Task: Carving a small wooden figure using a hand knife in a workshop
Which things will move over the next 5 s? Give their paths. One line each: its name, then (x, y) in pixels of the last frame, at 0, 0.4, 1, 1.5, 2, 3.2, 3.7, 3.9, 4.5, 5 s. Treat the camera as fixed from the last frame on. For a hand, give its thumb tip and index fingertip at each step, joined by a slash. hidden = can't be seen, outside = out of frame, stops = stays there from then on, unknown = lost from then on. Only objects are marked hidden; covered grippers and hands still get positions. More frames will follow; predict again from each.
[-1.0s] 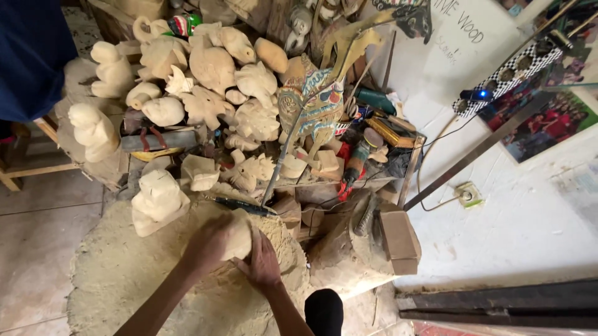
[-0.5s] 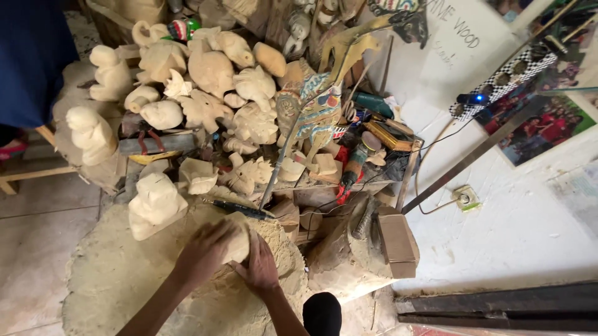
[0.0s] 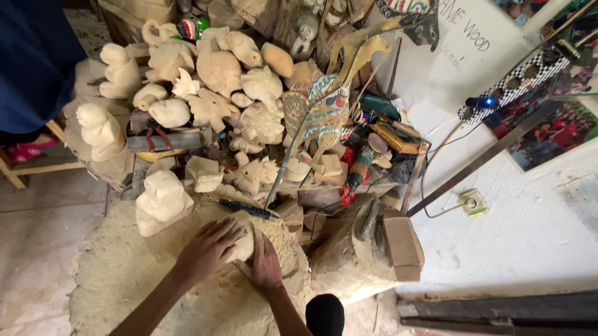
left hand: (235, 249)/(244, 229) (227, 238)/(241, 225) (225, 241)/(237, 228) (217, 240)/(236, 236) (215, 232)/(232, 230) (229, 255)/(245, 237) (226, 244)/(236, 227) (222, 242)/(235, 232) (223, 245)/(241, 233) (220, 245)/(237, 225)

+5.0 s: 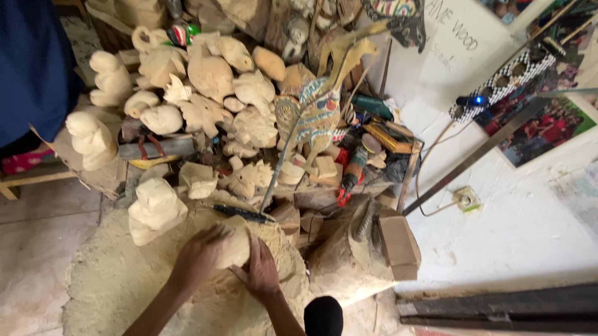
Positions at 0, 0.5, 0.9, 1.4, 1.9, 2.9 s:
left hand: (214, 251)/(231, 230) (216, 250)/(239, 240) (215, 235)/(229, 225) (216, 237)/(230, 228) (229, 237)/(240, 234) (233, 229)/(248, 229)

